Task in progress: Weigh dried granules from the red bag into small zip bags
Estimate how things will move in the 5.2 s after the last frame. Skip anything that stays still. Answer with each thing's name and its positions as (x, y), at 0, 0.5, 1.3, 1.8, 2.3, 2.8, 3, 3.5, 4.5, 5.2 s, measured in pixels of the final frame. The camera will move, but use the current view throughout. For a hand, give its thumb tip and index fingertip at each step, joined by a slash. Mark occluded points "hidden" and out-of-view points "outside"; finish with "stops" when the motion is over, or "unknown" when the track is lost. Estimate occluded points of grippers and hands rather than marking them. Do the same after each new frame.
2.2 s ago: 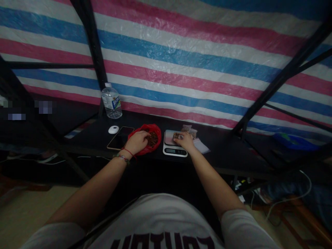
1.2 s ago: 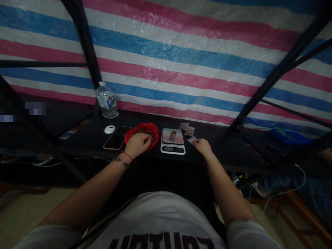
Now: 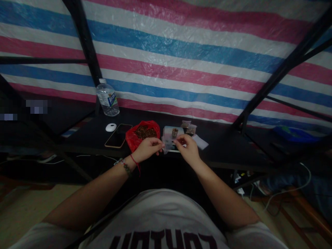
small clear measuring cup: (175, 133) (175, 133) (175, 133) (175, 133) (175, 133) (175, 133) (174, 133) (162, 128) (150, 131) (159, 130)
small clear zip bag: (169, 144) (160, 160) (163, 161) (166, 156) (165, 156) (163, 157) (157, 143) (137, 130) (139, 129) (139, 128)
left hand: (165, 146)/(163, 149) (163, 160)/(160, 164) (163, 158)/(162, 163) (162, 156)/(161, 161) (165, 155)/(163, 160) (168, 165)/(171, 147) (161, 148)/(161, 137) (141, 134)/(139, 128) (142, 133)/(142, 128) (146, 131)/(142, 124)
right hand: (174, 142)/(175, 139) (157, 163)/(155, 164) (167, 160)/(168, 165) (170, 154)/(173, 158) (167, 156)/(163, 158) (162, 159)/(162, 157) (171, 139)/(173, 134) (160, 133)/(160, 122) (149, 136)/(147, 128) (156, 134)/(156, 128)

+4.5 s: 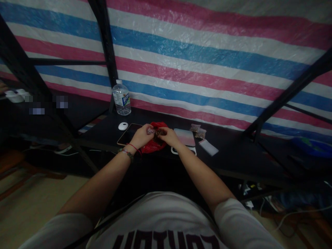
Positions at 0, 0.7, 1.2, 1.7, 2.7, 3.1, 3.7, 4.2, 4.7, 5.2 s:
small clear measuring cup: (160, 133) (169, 132) (187, 135) (186, 136) (186, 136) (186, 136) (186, 136) (187, 135) (177, 146) (176, 141)
small clear zip bag: (150, 130) (150, 129) (155, 131) (170, 150) (169, 147) (168, 146) (167, 146) (165, 143) (169, 148) (163, 140)
left hand: (153, 134)/(153, 129) (158, 132)/(153, 124) (162, 135)/(159, 129) (173, 154)/(176, 145) (172, 153)/(172, 143) (174, 155)/(171, 142) (174, 153)/(171, 144) (173, 149)/(168, 140) (178, 155)/(175, 145) (171, 142)/(168, 138)
right hand: (159, 137)/(157, 129) (166, 136)/(166, 129) (185, 135)/(187, 130) (172, 150)/(169, 153) (199, 138)/(194, 136) (199, 138)/(195, 136) (187, 137)/(190, 130) (183, 138)/(184, 130) (178, 149)/(175, 140) (177, 147)/(174, 135)

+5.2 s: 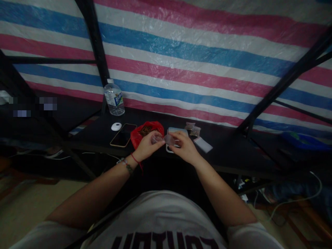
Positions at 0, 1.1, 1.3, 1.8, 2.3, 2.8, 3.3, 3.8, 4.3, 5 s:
small clear measuring cup: (169, 140) (152, 133) (151, 133) (156, 132) (153, 136) (155, 136) (154, 137) (153, 132) stops
small clear zip bag: (157, 139) (144, 130) (144, 130) (142, 132) (144, 134) (143, 140) (144, 140) (140, 138) (145, 134) (145, 130)
left hand: (164, 141)/(161, 137) (145, 134)/(144, 132) (146, 134)/(145, 132) (145, 138)/(145, 135) (147, 138)/(146, 137) (144, 145)/(146, 142) (146, 145)/(146, 143) (146, 142)/(146, 141) (146, 136)/(146, 135) (148, 133)/(146, 131)
right hand: (170, 146)/(167, 134) (154, 135)/(150, 134) (153, 136)/(149, 135) (157, 137)/(152, 133) (154, 137)/(150, 137) (158, 138)/(154, 139) (156, 141)/(150, 139) (153, 138)/(151, 132) (156, 137)/(154, 133) (153, 138)/(149, 133)

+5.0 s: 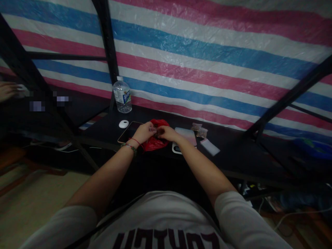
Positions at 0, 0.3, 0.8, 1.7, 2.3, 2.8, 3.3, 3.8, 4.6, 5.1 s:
small clear measuring cup: (160, 131) (162, 130) (164, 128) (163, 131) (164, 131) (174, 127) (187, 134) stops
small clear zip bag: (152, 129) (149, 127) (151, 126) (153, 130) (150, 126) (151, 127) (163, 137) (177, 156) (184, 148) (184, 141)
left hand: (155, 132)/(153, 130) (154, 129)/(152, 128) (155, 128)/(153, 128) (159, 134)/(154, 132) (157, 129)/(153, 128) (159, 130)/(156, 127) (171, 143)/(167, 139) (180, 161)/(178, 154) (176, 152)/(177, 146) (175, 146)/(175, 135)
right hand: (159, 138)/(156, 132) (160, 136)/(159, 129) (161, 133)/(161, 127) (160, 137)/(158, 131) (162, 137)/(161, 131) (172, 131)/(173, 124) (186, 134)/(190, 125) (182, 155)/(175, 155) (192, 154)/(184, 145) (188, 147)/(184, 137)

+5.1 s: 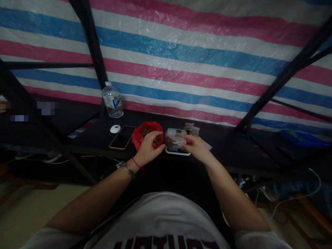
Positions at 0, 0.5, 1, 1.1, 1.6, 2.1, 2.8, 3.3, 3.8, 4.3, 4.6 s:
small clear measuring cup: (178, 132) (178, 132) (178, 132) (178, 133) (181, 132) (171, 142) (181, 137) stops
small clear zip bag: (175, 141) (167, 158) (159, 149) (160, 148) (160, 142) (162, 146) (159, 143) (156, 150) (162, 158) (169, 149) (172, 151)
left hand: (166, 147)/(165, 135) (173, 167)/(173, 154) (161, 139)/(168, 144) (160, 138)/(167, 144) (165, 148)/(164, 138) (168, 152)/(167, 143) (165, 148)/(164, 140) (156, 140)/(167, 142) (161, 147)/(171, 154) (170, 151)/(171, 149) (167, 146)/(166, 144)
right hand: (179, 147)/(175, 137) (169, 159)/(166, 161) (181, 132)/(183, 125) (179, 132)/(181, 125) (178, 133)/(178, 128) (170, 147)/(171, 139) (177, 141)/(177, 132) (181, 136)/(182, 126) (169, 153)/(169, 154) (173, 144)/(174, 146) (174, 143)/(175, 144)

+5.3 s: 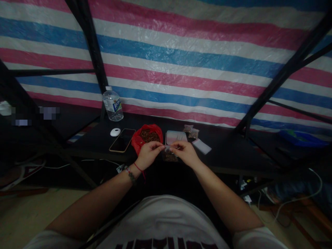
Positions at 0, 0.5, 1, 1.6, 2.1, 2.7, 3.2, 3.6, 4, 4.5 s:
small clear zip bag: (170, 154) (170, 156) (170, 153) (169, 151) (169, 150) (206, 131) stops
red plastic bag of dried granules: (147, 137) (147, 137) (147, 137) (147, 137) (147, 137) (147, 137) (150, 139) (151, 138) (152, 137) (152, 132)
left hand: (164, 147)/(165, 148) (168, 152)/(168, 152) (164, 147)/(164, 148) (164, 145)/(164, 145) (164, 145)/(162, 146) (145, 134)/(145, 133) (139, 144)/(145, 141) (144, 140)/(147, 142) (146, 134)/(147, 137) (144, 136)/(145, 137)
right hand: (170, 149)/(169, 148) (169, 151)/(168, 152) (175, 146)/(176, 147) (169, 150)/(168, 151) (169, 149)/(168, 149) (209, 130)/(210, 133) (183, 135)/(184, 127) (179, 136)/(179, 131) (180, 135)/(181, 127) (177, 135)/(177, 130)

